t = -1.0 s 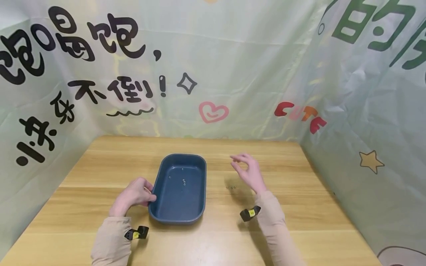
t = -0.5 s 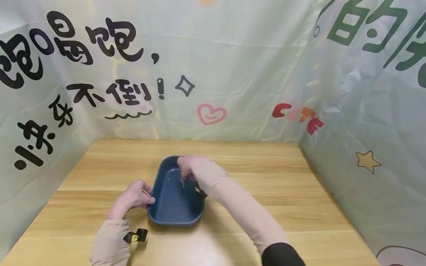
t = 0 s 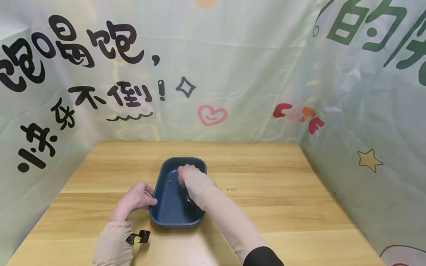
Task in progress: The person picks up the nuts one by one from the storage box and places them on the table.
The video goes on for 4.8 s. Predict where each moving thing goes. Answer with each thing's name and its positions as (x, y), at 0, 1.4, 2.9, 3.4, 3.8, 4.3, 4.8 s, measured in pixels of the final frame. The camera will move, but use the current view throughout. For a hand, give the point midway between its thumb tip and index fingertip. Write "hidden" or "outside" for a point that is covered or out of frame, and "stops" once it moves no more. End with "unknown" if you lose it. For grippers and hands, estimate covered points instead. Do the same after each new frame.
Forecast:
small metal nut: hidden hidden (183, 178) (184, 171) (192, 168) (209, 168) (230, 170)

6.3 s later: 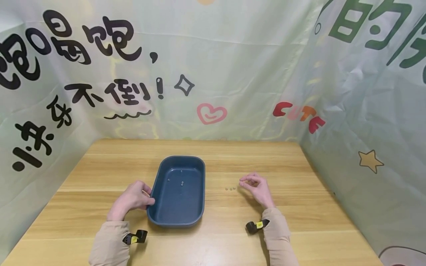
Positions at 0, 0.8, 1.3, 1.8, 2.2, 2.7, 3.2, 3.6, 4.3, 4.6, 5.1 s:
right hand: (244, 183) (242, 188) (242, 189) (241, 190) (241, 190) (241, 190) (241, 190) (242, 188) (230, 164) (198, 165) (183, 176)

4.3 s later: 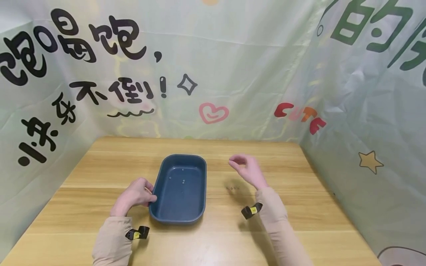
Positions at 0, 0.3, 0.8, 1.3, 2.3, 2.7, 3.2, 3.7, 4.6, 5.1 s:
right hand: (231, 163) (200, 163) (185, 174) (186, 179) (183, 180) (181, 178) (181, 177) (181, 179) (184, 179) (186, 182)

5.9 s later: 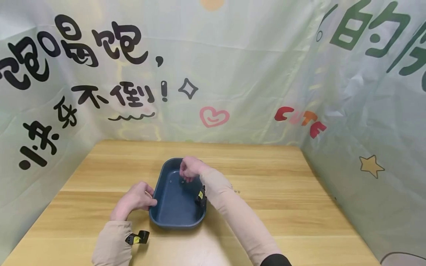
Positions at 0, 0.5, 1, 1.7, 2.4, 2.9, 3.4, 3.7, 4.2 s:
small metal nut: (182, 177) (179, 172) (188, 172) (207, 171) (233, 177) (244, 182) (244, 187) (243, 188) (242, 191)
right hand: (185, 177) (183, 175) (191, 172) (213, 171) (239, 178) (250, 182) (249, 188) (249, 190) (248, 192)

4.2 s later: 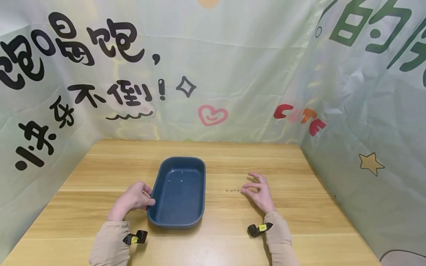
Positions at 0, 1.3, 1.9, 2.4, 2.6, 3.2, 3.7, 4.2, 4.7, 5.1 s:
right hand: (247, 191) (245, 192) (246, 192) (234, 169) (207, 169) (184, 176) (184, 180) (182, 177) stops

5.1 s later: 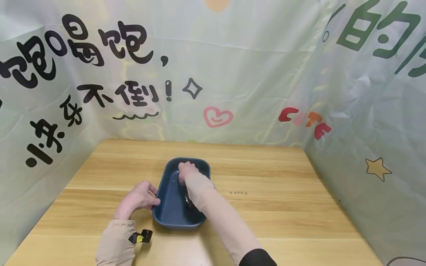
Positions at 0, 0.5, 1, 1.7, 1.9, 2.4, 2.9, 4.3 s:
small metal nut: hidden hidden hidden (182, 171) (183, 171) (193, 172) (219, 175) (251, 183)
right hand: (185, 178) (184, 179) (187, 177) (185, 172) (185, 171) (197, 171) (224, 175) (257, 185)

